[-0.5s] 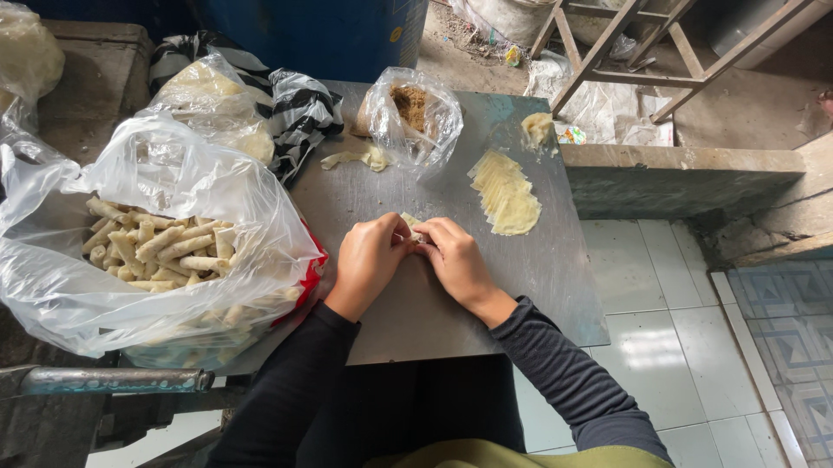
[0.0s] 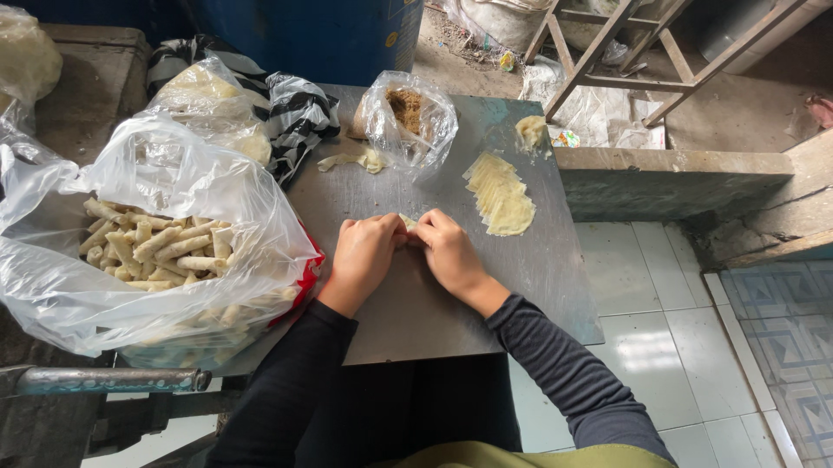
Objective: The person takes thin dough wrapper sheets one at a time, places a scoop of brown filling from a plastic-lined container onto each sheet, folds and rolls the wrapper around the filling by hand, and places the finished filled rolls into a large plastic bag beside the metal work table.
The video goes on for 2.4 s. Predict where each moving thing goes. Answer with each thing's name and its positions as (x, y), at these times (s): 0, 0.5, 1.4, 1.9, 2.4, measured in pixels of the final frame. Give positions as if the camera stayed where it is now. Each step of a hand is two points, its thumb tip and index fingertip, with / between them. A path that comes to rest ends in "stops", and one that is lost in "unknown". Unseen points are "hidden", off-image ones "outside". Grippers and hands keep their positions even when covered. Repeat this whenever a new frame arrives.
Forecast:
small filled dough wrapper: (409, 227) (405, 226) (406, 219) (407, 211) (404, 210)
left hand: (404, 239)/(398, 236) (401, 239)/(398, 237) (404, 223)/(395, 224) (398, 215)/(392, 214) (395, 213)/(394, 212)
right hand: (419, 240)/(412, 233) (413, 238)/(417, 231) (414, 218)/(416, 214) (413, 210)/(411, 203) (409, 211)/(408, 200)

